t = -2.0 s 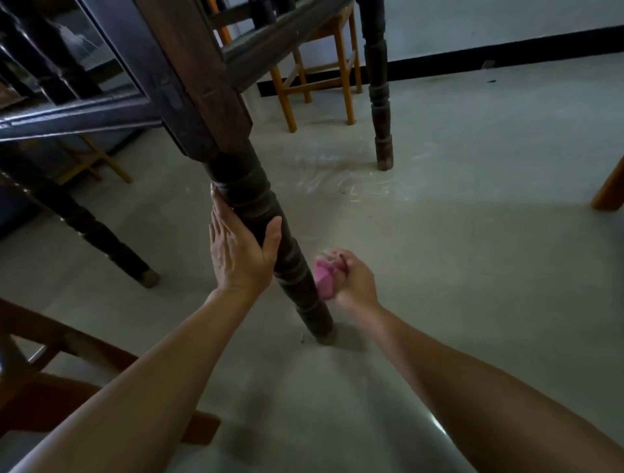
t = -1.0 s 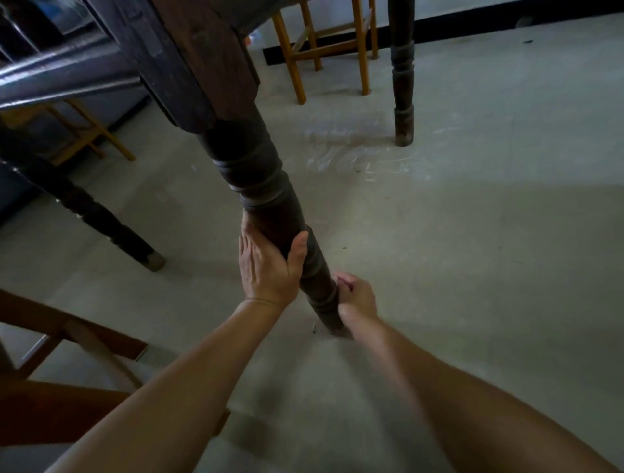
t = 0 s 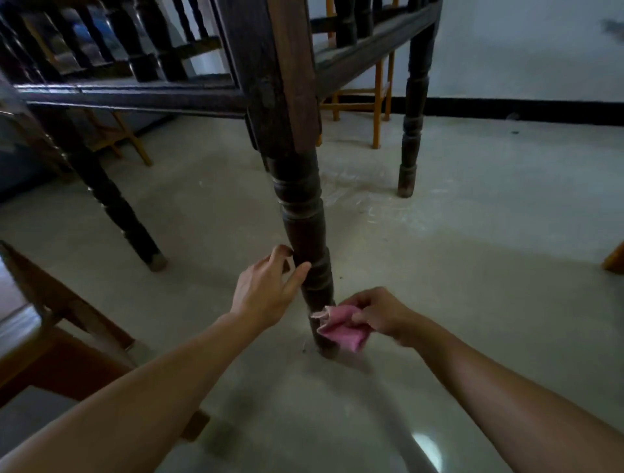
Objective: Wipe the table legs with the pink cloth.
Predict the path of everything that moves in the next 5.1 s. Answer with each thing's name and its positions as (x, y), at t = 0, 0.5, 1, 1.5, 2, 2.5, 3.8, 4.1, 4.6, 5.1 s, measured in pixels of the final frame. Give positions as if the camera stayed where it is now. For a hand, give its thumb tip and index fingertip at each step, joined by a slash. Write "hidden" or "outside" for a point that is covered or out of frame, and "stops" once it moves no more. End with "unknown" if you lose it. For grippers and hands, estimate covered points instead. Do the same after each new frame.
pink cloth: (342, 327) (299, 285) (297, 265) (260, 213) (258, 201) (298, 258) (338, 335) (296, 296) (290, 297) (304, 315)
left hand: (307, 263)/(293, 257) (289, 277)/(278, 279) (293, 274)/(302, 262) (256, 232)/(266, 221) (263, 228)/(268, 218) (299, 288)/(315, 268) (327, 341)/(339, 333) (299, 322)/(303, 312) (278, 310)/(290, 305) (307, 329)/(306, 312)
right hand: (354, 324)/(341, 314) (332, 261)/(325, 260) (323, 156)/(303, 169) (315, 165)/(298, 176) (314, 169)/(294, 185) (310, 203)/(293, 197) (316, 226)/(293, 241) (316, 230)/(296, 239) (315, 232)/(296, 239) (294, 277)/(312, 243)

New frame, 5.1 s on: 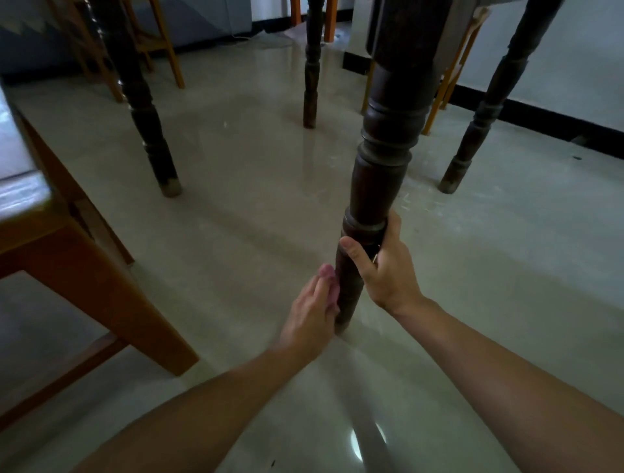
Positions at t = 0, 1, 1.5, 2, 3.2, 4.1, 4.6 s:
pink cloth: (329, 283) (348, 346) (354, 349) (361, 362) outside outside outside
left hand: (328, 298)/(332, 280) (341, 343)/(352, 342) (345, 349)/(352, 349) (355, 366)/(361, 364) unknown
right hand: (341, 237)/(369, 205) (344, 229)/(344, 211) (342, 230)/(340, 214) (346, 251)/(337, 231) outside outside outside

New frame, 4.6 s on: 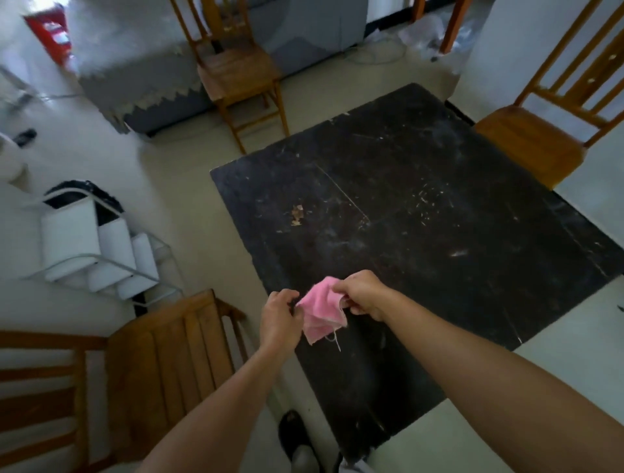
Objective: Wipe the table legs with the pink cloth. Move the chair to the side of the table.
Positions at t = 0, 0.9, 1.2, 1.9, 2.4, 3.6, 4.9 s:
pink cloth: (323, 309) (308, 282) (296, 294) stops
wooden slat-back chair: (122, 380) (122, 380) (122, 380) outside outside outside (100, 328)
left hand: (300, 304)/(298, 292) (119, 383)/(116, 371) outside outside outside outside (139, 229)/(135, 218)
right hand: (332, 286)/(335, 296) (223, 297)/(234, 278) (93, 363)/(114, 339) outside outside outside (137, 358)/(162, 369)

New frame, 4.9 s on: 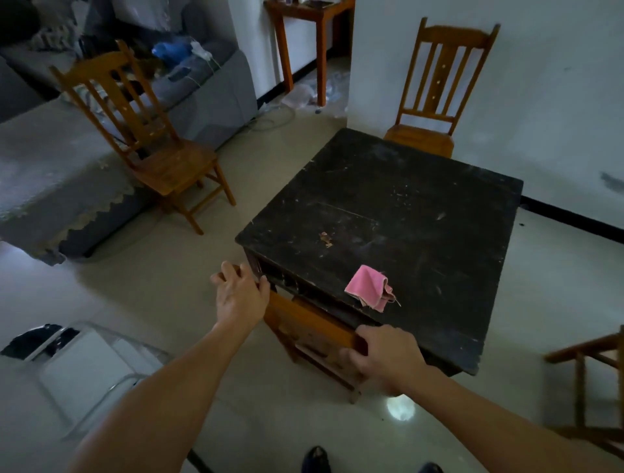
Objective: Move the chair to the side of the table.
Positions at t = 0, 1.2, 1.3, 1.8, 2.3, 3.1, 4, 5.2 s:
wooden slat-back chair: (312, 334) (294, 351) (318, 376) stops
wooden slat-back chair: (597, 385) (597, 385) (597, 385) (597, 385) (597, 385) (597, 385) outside outside
left hand: (263, 276)/(247, 274) (263, 295)/(249, 296) (298, 295)/(286, 291) (599, 336)/(580, 299) outside outside outside outside
right hand: (339, 348)/(356, 348) (314, 390)/(329, 385) (350, 381)/(352, 357) outside outside outside outside outside

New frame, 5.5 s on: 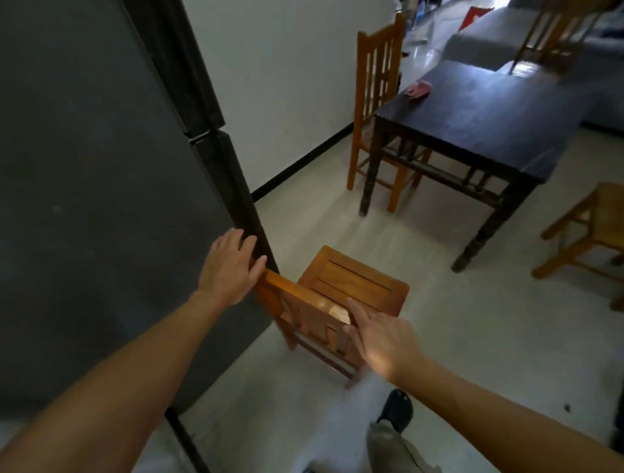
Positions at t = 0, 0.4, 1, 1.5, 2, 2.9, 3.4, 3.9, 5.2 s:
wooden slat-back chair: (327, 307) (356, 313) (423, 270) (438, 230) (440, 192) (447, 170) (444, 164) (438, 154) (534, 148)
left hand: (264, 258)/(252, 240) (315, 263)/(300, 278) (441, 200)/(430, 204) (462, 155)/(451, 157) (450, 117)/(440, 119) (446, 113)/(428, 115) (428, 112)/(428, 109) (421, 111)/(420, 110) outside/(622, 119)
right hand: (342, 321)/(344, 290) (420, 311)/(422, 318) (539, 249)/(548, 269) (545, 197)/(550, 217) (522, 149)/(519, 172) (505, 130)/(511, 138) (491, 145)/(502, 140) (484, 136)/(491, 135) outside

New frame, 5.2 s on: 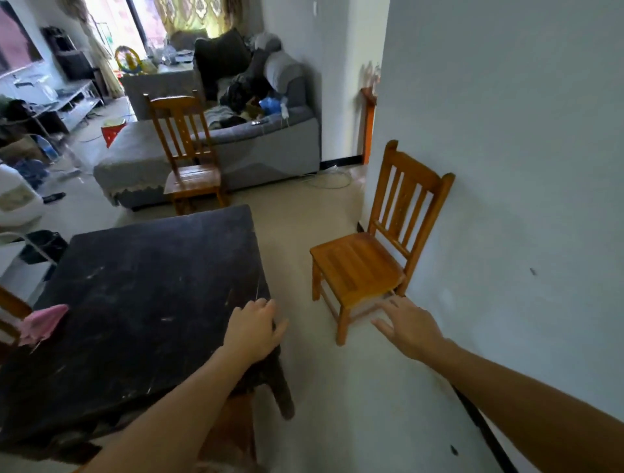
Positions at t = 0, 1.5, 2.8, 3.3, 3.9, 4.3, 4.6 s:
wooden slat-back chair: (382, 244) (385, 235) (319, 247) (314, 257) (316, 257) (314, 268) (308, 272)
left hand: (288, 316)/(280, 304) (427, 165)/(423, 163) (341, 173)/(336, 166) (339, 180)/(332, 171) (355, 181)/(330, 184) (345, 185)/(321, 180) (340, 190)/(318, 189)
right hand: (373, 317)/(374, 309) (434, 177)/(443, 181) (355, 183)/(363, 184) (362, 177)/(362, 191) (315, 154)/(309, 153) (301, 165)/(303, 173) (311, 172)/(307, 177)

